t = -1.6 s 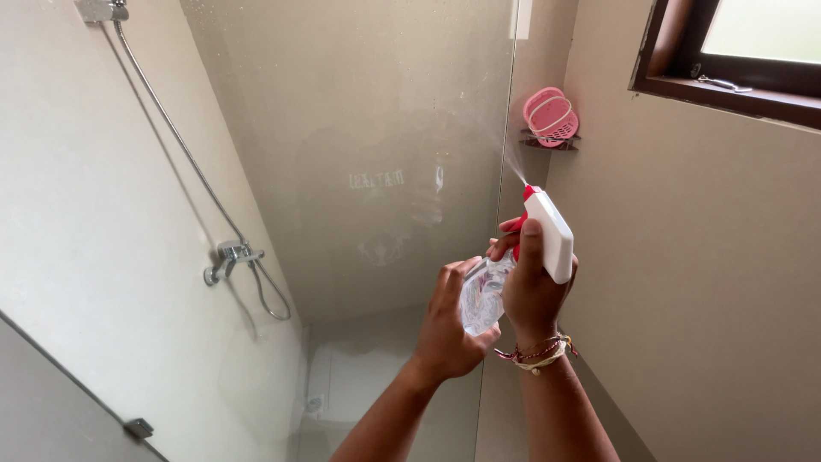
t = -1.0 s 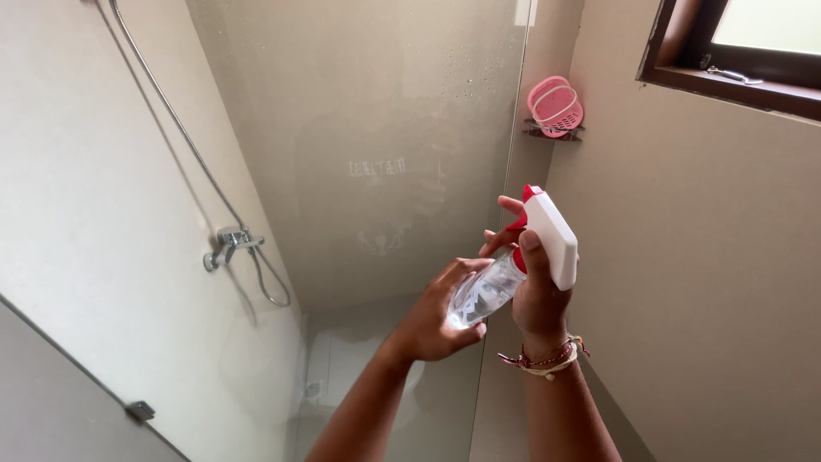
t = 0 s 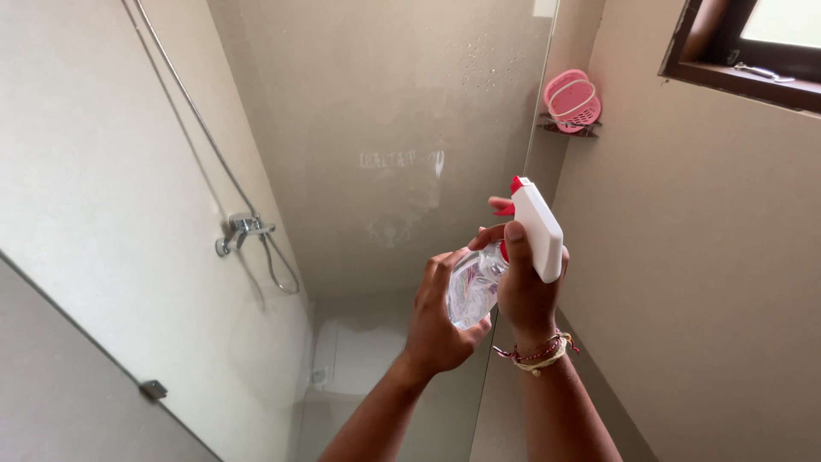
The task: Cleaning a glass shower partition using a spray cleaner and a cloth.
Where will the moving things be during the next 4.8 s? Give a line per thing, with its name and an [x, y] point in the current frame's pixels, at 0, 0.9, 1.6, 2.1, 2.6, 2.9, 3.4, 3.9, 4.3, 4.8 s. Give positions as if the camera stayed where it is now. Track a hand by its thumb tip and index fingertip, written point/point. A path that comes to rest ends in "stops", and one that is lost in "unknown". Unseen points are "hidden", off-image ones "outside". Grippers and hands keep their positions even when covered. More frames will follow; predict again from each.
clear spray bottle with white and red trigger head: [494, 261] [463, 268] [452, 278] [453, 286] [453, 293] [447, 279] [420, 292] [392, 283] [386, 282] [360, 298]
left hand: [485, 317]/[470, 247] [460, 319]/[429, 257] [448, 331]/[433, 267] [447, 340]/[448, 274] [440, 346]/[450, 300] [446, 333]/[426, 265] [409, 350]/[409, 293] [401, 338]/[366, 277] [397, 336]/[360, 276] [369, 350]/[350, 293]
right hand: [517, 223]/[488, 211] [480, 229]/[465, 204] [466, 249]/[431, 222] [458, 265]/[425, 243] [454, 277]/[424, 234] [468, 239]/[432, 241] [428, 273]/[390, 228] [394, 240]/[379, 214] [392, 236]/[365, 240] [347, 281]/[321, 225]

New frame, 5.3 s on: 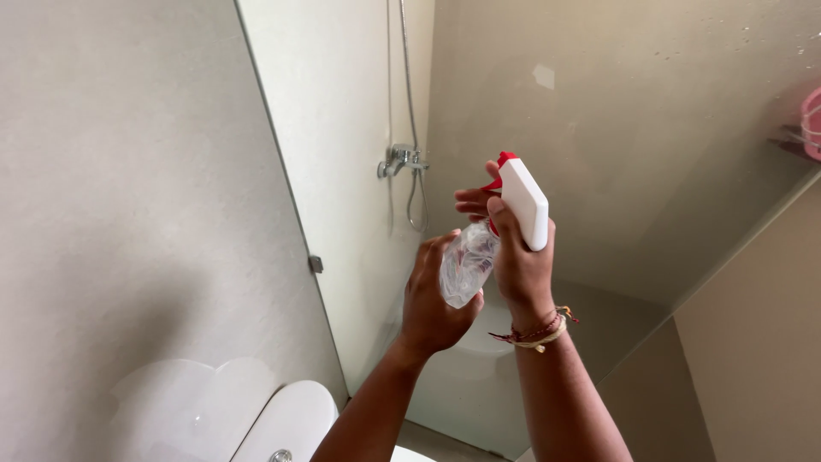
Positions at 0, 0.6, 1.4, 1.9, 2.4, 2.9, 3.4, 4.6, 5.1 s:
clear spray bottle with white and red trigger head: [485, 239] [443, 241] [420, 240] [408, 259] [396, 269] [431, 281] [472, 274] [571, 270] [576, 277]
left hand: [476, 293]/[458, 232] [437, 296]/[429, 240] [423, 290]/[395, 234] [417, 305]/[388, 256] [408, 314]/[387, 271] [426, 333]/[429, 280] [471, 321]/[458, 268] [540, 317]/[539, 253] [558, 329]/[554, 266]
right hand: [495, 200]/[487, 167] [447, 206]/[426, 171] [425, 191]/[417, 168] [406, 220]/[397, 198] [389, 228]/[375, 231] [423, 258]/[407, 233] [484, 232]/[463, 240] [606, 235]/[592, 212] [608, 241]/[576, 245]

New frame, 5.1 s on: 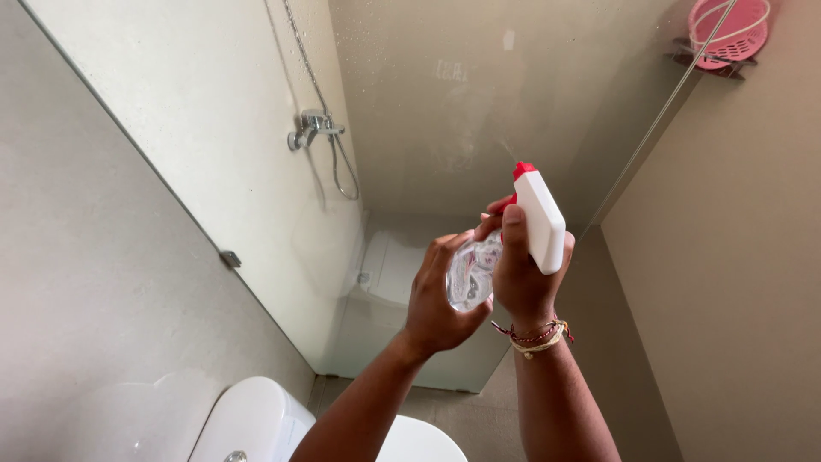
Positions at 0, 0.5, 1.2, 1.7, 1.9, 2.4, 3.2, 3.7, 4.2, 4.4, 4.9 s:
clear spray bottle with white and red trigger head: [493, 246] [528, 254] [565, 249] [611, 253] [615, 257] [595, 273] [596, 285] [578, 292] [550, 275] [541, 276] [532, 279]
left hand: [486, 298]/[474, 234] [499, 307]/[516, 248] [535, 299]/[545, 239] [568, 303]/[580, 239] [572, 305]/[579, 237] [557, 322]/[573, 267] [561, 331]/[576, 281] [538, 336]/[556, 294] [531, 318]/[522, 262] [524, 318]/[515, 261] [518, 320]/[509, 265]
right hand: [513, 208]/[485, 215] [549, 230]/[522, 179] [599, 218]/[582, 193] [656, 222]/[632, 196] [667, 223]/[630, 200] [636, 243]/[604, 210] [636, 251]/[595, 246] [611, 271]/[581, 234] [572, 246]/[572, 218] [560, 251]/[560, 222] [551, 251]/[526, 246]

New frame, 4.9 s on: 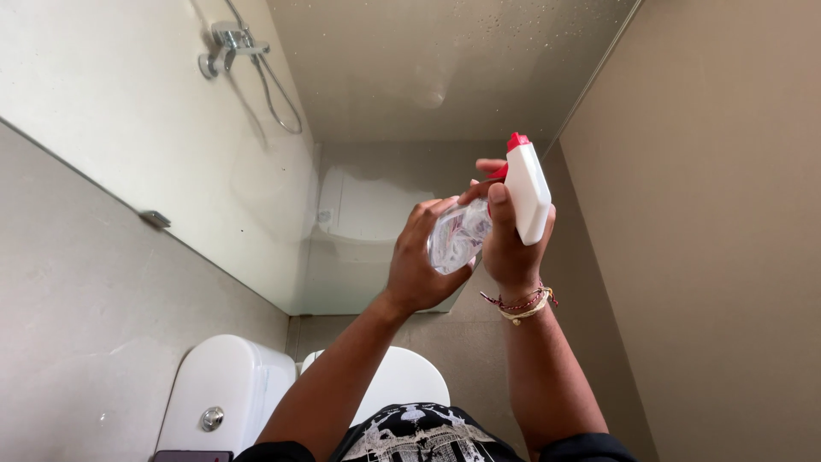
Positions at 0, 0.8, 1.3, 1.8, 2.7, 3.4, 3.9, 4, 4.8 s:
clear spray bottle with white and red trigger head: [481, 216] [464, 223] [420, 240] [301, 255] [266, 282] [278, 273] [288, 285] [290, 288] [331, 264]
left hand: [471, 259]/[459, 201] [452, 267]/[436, 214] [426, 280]/[405, 231] [324, 293]/[298, 253] [296, 326]/[287, 279] [313, 301]/[283, 266] [321, 319]/[309, 284] [324, 317]/[310, 285] [337, 309]/[342, 274]
right hand: [497, 185]/[471, 180] [480, 192]/[464, 166] [417, 218]/[402, 192] [270, 228]/[255, 229] [220, 287]/[193, 240] [240, 253]/[225, 237] [252, 270]/[239, 268] [257, 264]/[250, 271] [307, 243]/[295, 197]

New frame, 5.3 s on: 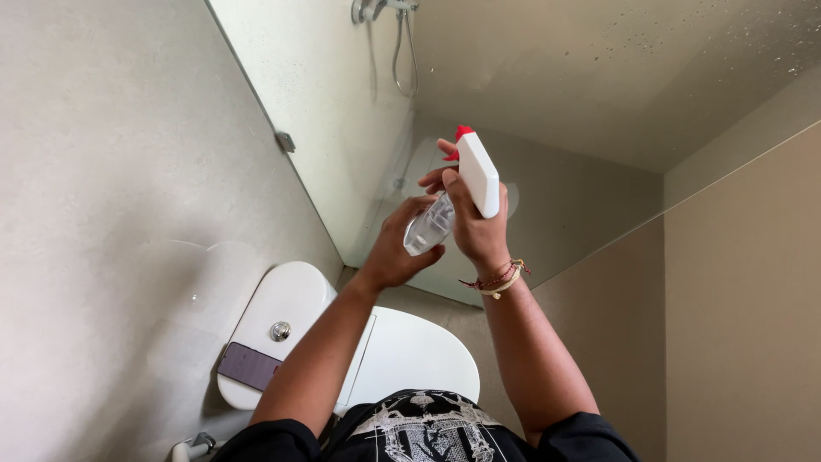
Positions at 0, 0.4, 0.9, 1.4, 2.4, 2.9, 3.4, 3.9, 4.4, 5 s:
clear spray bottle with white and red trigger head: [446, 204] [444, 215] [446, 234] [433, 221] [475, 223] [480, 224] [471, 221] [495, 229] [533, 232] [514, 234]
left hand: [445, 250]/[442, 202] [451, 256]/[438, 214] [432, 278]/[445, 254] [459, 248]/[430, 220] [474, 261]/[464, 219] [489, 258]/[467, 223] [477, 257]/[457, 216] [497, 265]/[488, 230] [515, 268]/[515, 227] [513, 268]/[499, 231]
right hand: [444, 171]/[431, 148] [445, 182]/[444, 158] [453, 218]/[447, 174] [430, 192]/[432, 171] [486, 204]/[483, 166] [489, 197]/[493, 168] [485, 194]/[486, 172] [515, 200]/[495, 195] [557, 206]/[553, 182] [534, 207]/[520, 202]

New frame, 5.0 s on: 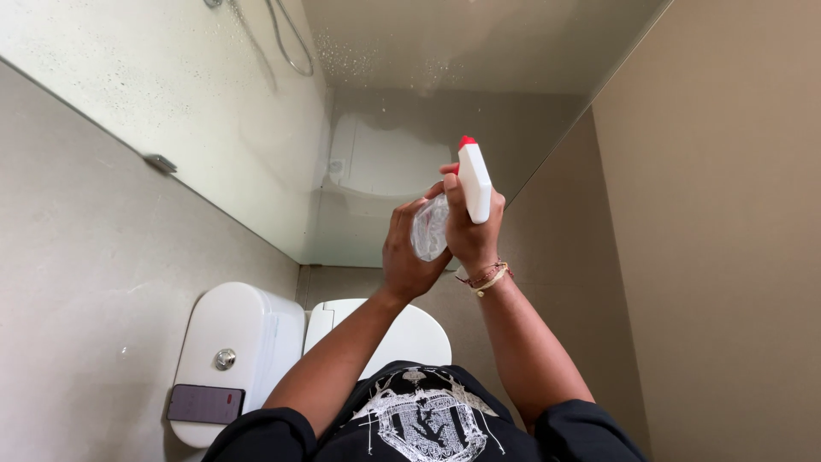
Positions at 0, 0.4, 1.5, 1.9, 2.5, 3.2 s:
clear spray bottle with white and red trigger head: [444, 205] [492, 211] [522, 206] [524, 206] [534, 209] [299, 331]
left hand: [455, 239]/[432, 203] [469, 259]/[480, 227] [511, 246]/[511, 203] [513, 243]/[512, 197] [517, 253]/[520, 206] [343, 333]/[288, 316]
right hand: [450, 175]/[438, 171] [508, 198]/[487, 147] [543, 185]/[514, 190] [551, 180]/[525, 172] [563, 181]/[562, 148] [262, 329]/[262, 288]

